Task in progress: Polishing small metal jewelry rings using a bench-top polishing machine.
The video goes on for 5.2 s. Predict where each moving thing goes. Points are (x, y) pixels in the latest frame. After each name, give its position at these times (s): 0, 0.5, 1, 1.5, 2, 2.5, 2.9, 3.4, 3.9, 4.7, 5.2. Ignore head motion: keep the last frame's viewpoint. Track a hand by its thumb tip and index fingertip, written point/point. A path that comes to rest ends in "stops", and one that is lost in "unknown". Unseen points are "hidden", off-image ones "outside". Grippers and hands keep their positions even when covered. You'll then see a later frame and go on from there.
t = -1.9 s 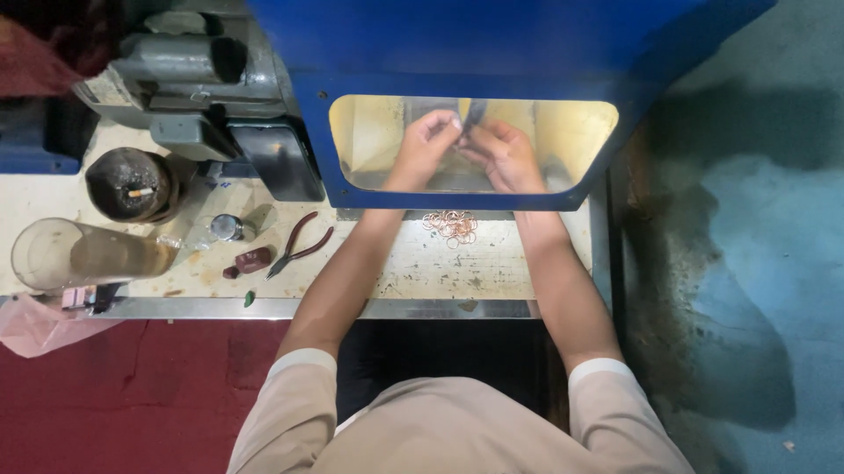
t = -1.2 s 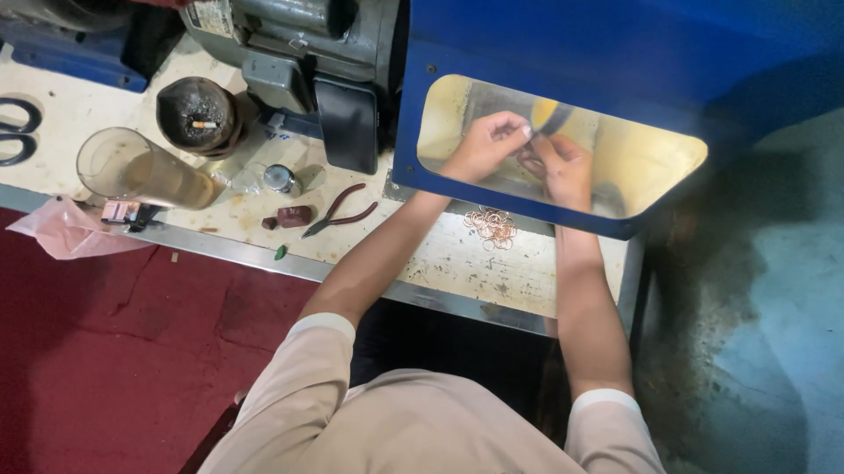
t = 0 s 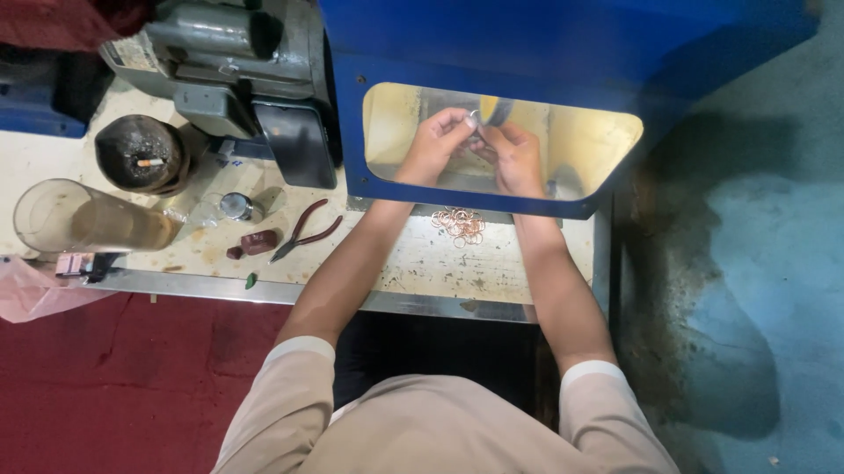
small shiny metal rings: (475, 121) (476, 124) (477, 123) (476, 130) (477, 123) (444, 103) (438, 101) (463, 129) (478, 137) stops
left hand: (477, 121)/(479, 120) (478, 121)/(478, 119) (479, 122)/(480, 121) (474, 129)/(477, 131) (478, 121)/(481, 120) (443, 102)/(438, 110) (439, 98)/(438, 105) (467, 134)/(461, 130) (467, 140)/(474, 141) (459, 140)/(476, 133) (476, 134)/(479, 127)
right hand: (477, 124)/(478, 126) (478, 124)/(481, 127) (483, 127)/(483, 131) (473, 129)/(477, 132) (479, 127)/(481, 130) (461, 197)/(455, 185) (483, 128)/(506, 114) (450, 184)/(455, 171) (472, 140)/(477, 143) (479, 139)/(483, 148) (477, 135)/(480, 139)

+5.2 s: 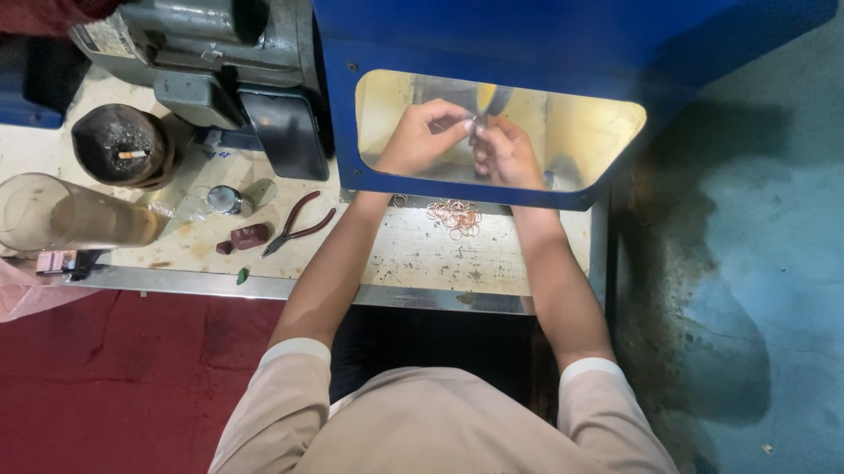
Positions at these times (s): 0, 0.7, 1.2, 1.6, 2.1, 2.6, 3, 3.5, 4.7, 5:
small shiny metal rings: (475, 122) (474, 115) (477, 132) (481, 147) (479, 122) (477, 117) (489, 118) (477, 116) stops
left hand: (473, 125)/(476, 118) (471, 114)/(475, 108) (472, 133)/(472, 133) (481, 148)/(480, 145) (473, 120)/(478, 120) (470, 116)/(476, 115) (482, 122)/(483, 119) (476, 115)/(475, 106) (476, 113)/(478, 108) (473, 116)/(481, 118)
right hand: (474, 125)/(477, 130) (472, 118)/(481, 124) (476, 137)/(478, 134) (481, 150)/(475, 149) (479, 127)/(476, 132) (478, 120)/(478, 121) (489, 127)/(492, 131) (485, 123)/(492, 128) (482, 118)/(488, 126) (479, 121)/(485, 130)

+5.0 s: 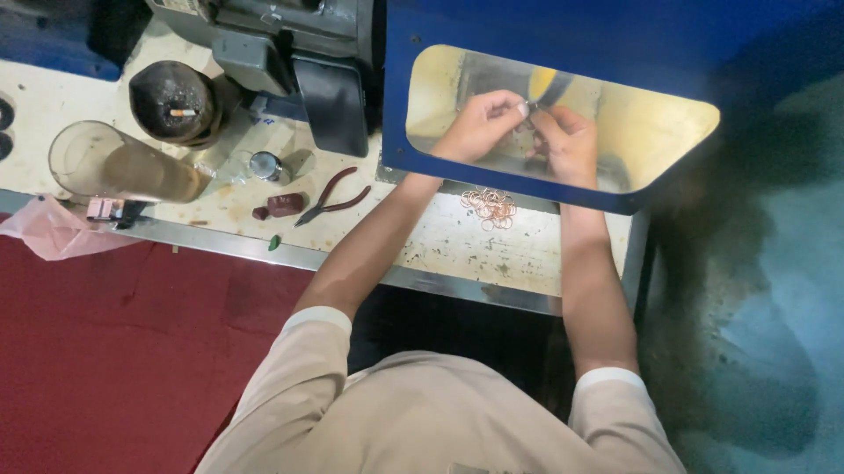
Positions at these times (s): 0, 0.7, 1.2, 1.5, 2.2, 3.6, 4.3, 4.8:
left hand: (527, 106)/(534, 109) (517, 116)/(515, 118) (527, 103)/(530, 101) (521, 99)/(525, 99) (524, 113)/(527, 119) (525, 110)/(529, 109) (511, 111)/(514, 119) (527, 106)/(529, 102)
right hand: (531, 112)/(536, 121) (522, 119)/(520, 124) (537, 117)/(537, 112) (527, 108)/(528, 106) (530, 115)/(526, 115) (531, 111)/(530, 108) (520, 116)/(517, 114) (526, 109)/(531, 117)

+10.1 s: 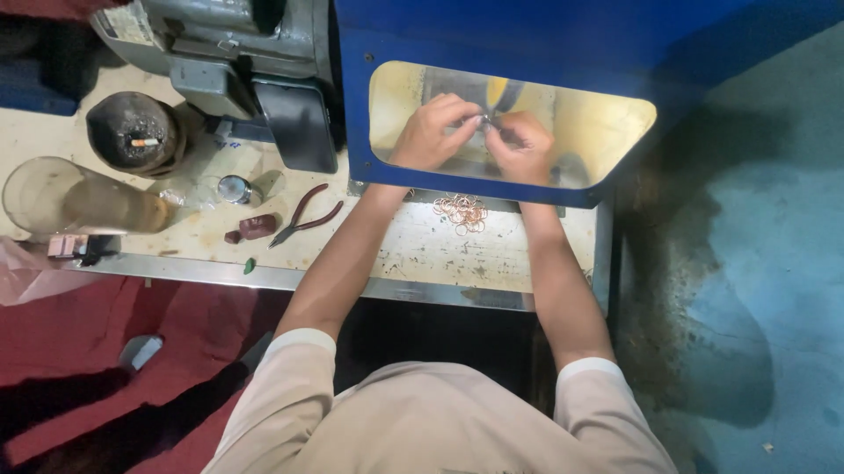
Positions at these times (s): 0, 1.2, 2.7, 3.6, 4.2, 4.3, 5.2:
small shiny metal rings: (485, 118) (462, 162) (453, 96) (470, 117) (485, 118) stops
left hand: (478, 117)/(485, 114) (436, 86)/(446, 85) (456, 100)/(453, 97) (466, 119)/(471, 116) (486, 117)/(484, 111) stops
right hand: (485, 123)/(490, 122) (461, 162)/(457, 164) (455, 161)/(452, 146) (457, 168)/(456, 157) (479, 119)/(485, 125) (481, 116)/(486, 127) (487, 117)/(489, 116)

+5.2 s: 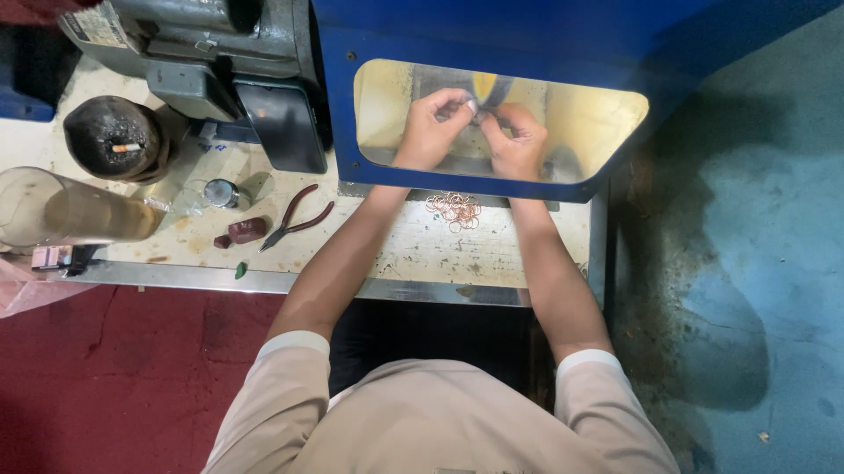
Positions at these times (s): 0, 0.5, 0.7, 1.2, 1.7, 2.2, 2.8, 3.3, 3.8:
left hand: (478, 105)/(478, 98) (476, 102)/(476, 96) (469, 104)/(472, 103) (472, 118)/(472, 118) (470, 108)/(475, 103) (477, 109)/(482, 109) (471, 117)/(480, 115) (469, 113)/(474, 112) (468, 107)/(474, 108)

